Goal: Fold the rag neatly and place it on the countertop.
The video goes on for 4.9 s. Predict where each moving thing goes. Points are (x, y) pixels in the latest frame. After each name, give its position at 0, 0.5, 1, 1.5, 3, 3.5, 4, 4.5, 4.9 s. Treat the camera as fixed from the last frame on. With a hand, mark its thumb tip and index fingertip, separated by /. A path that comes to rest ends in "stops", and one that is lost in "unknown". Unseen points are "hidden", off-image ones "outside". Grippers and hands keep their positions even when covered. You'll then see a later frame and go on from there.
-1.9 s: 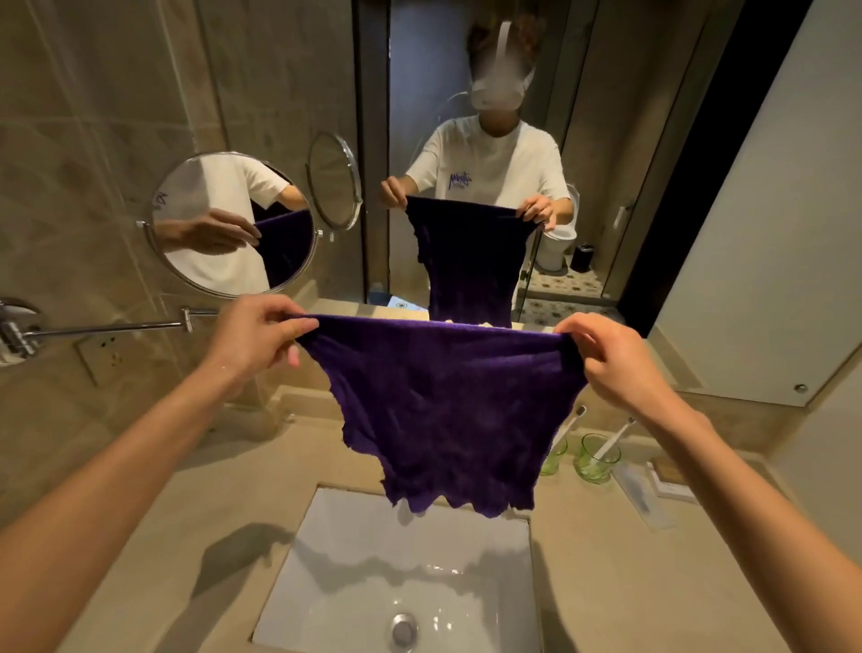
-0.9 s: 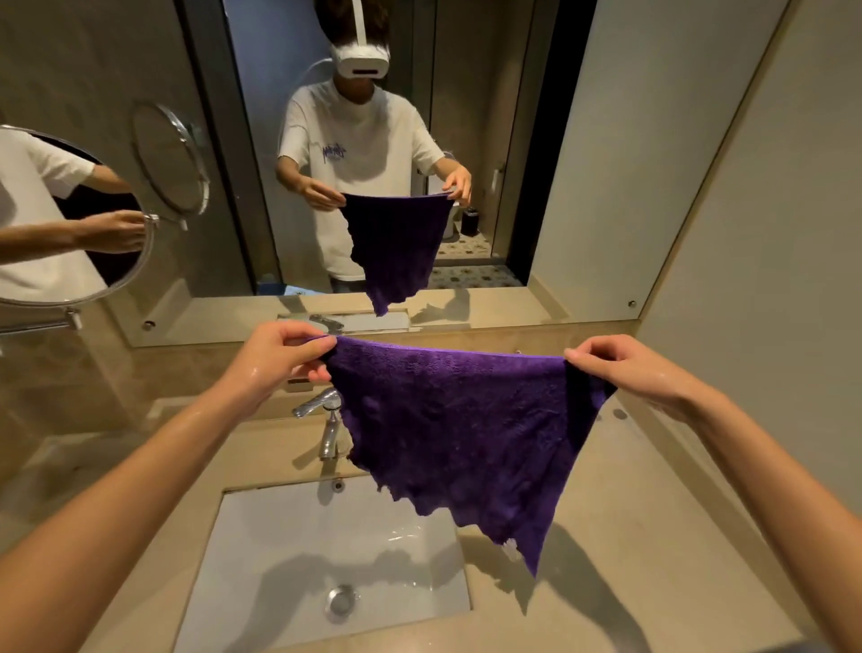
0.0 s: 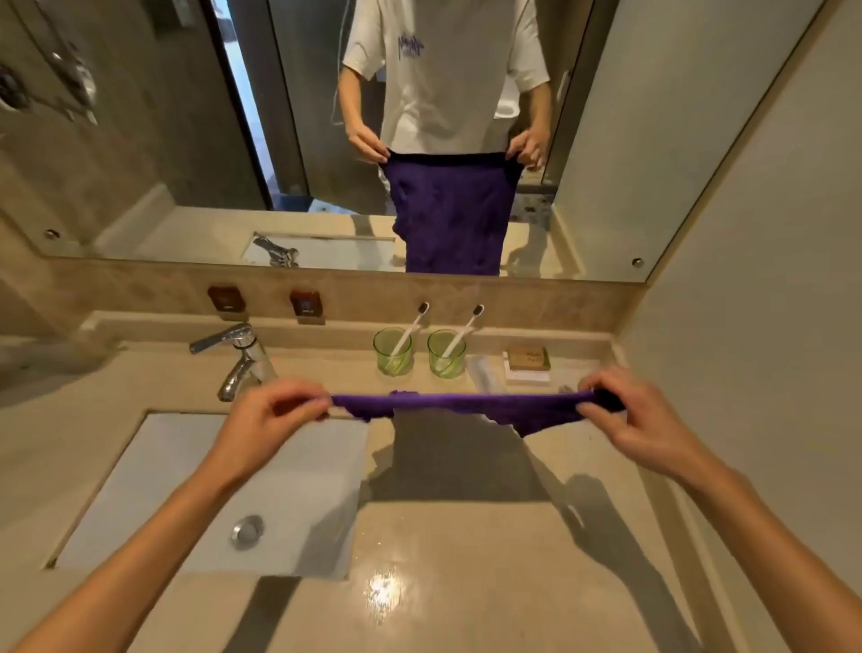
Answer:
purple rag: (465, 407) (457, 511) (461, 538) (457, 537) (452, 529) (451, 526) (453, 530) (456, 532) (452, 481)
left hand: (324, 409)/(331, 409) (345, 624)/(341, 633) outside (380, 446)/(382, 467) (391, 480)/(376, 491) (382, 472)/(379, 479) (377, 422)/(372, 427) (394, 418)/(386, 417) (382, 386)/(384, 373)
right hand: (580, 406)/(580, 402) (554, 645)/(550, 633) outside (556, 509)/(543, 508) (529, 498)/(540, 515) (527, 502)/(540, 501) (539, 460)/(544, 462) (517, 434)/(525, 431) (527, 396)/(533, 389)

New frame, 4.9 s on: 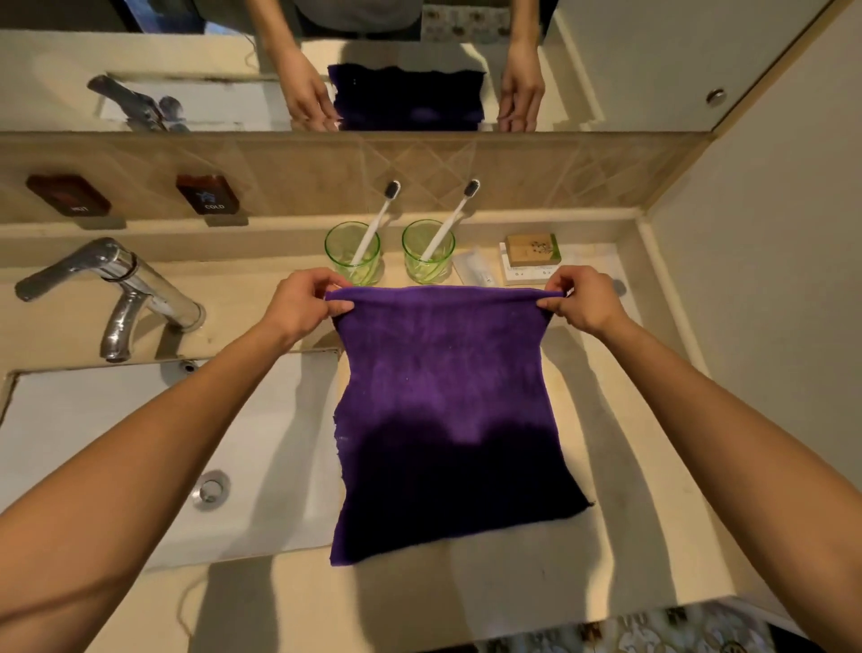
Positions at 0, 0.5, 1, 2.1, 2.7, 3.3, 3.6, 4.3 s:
purple rag: (451, 417) (454, 456) (454, 462) (452, 472) (452, 472) (436, 484) (407, 484) (436, 461)
left hand: (348, 312)/(349, 295) (330, 457)/(332, 451) (338, 551)/(366, 537) (363, 450)/(342, 410) (359, 534)/(334, 519) (350, 531)/(344, 530) (303, 544)/(285, 553) (466, 522)/(466, 524)
right hand: (541, 307)/(551, 300) (580, 411)/(573, 410) (587, 509)/(576, 502) (537, 429)/(541, 394) (365, 435)/(348, 420) (340, 422)/(333, 422) (302, 411)/(292, 412) (462, 393)/(450, 396)

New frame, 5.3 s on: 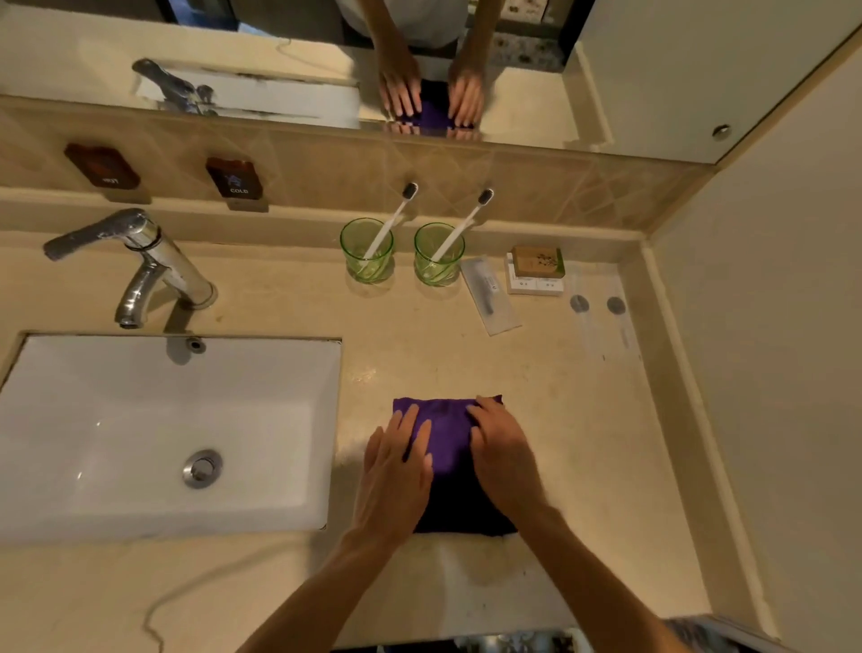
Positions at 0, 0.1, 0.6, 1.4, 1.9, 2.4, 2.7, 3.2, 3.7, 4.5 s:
purple rag: (451, 464) (451, 464) (451, 464) (448, 463) (447, 465) (423, 432) (398, 373) (389, 339) stops
left hand: (423, 458)/(419, 423) (431, 458)/(427, 422) (421, 453)/(413, 418) (395, 419)/(398, 410) (401, 403)/(395, 408) (370, 374)/(366, 375) (349, 318)/(338, 318) (342, 288)/(324, 291) (366, 336)/(366, 316) (365, 343)/(360, 320)
right hand: (479, 426)/(473, 423) (456, 448)/(457, 424) (462, 448)/(469, 412) (490, 427)/(488, 417) (477, 413)/(487, 408) (456, 380)/(454, 375) (440, 332)/(459, 318) (430, 291)/(451, 294) (390, 334)/(400, 311) (406, 342)/(409, 312)

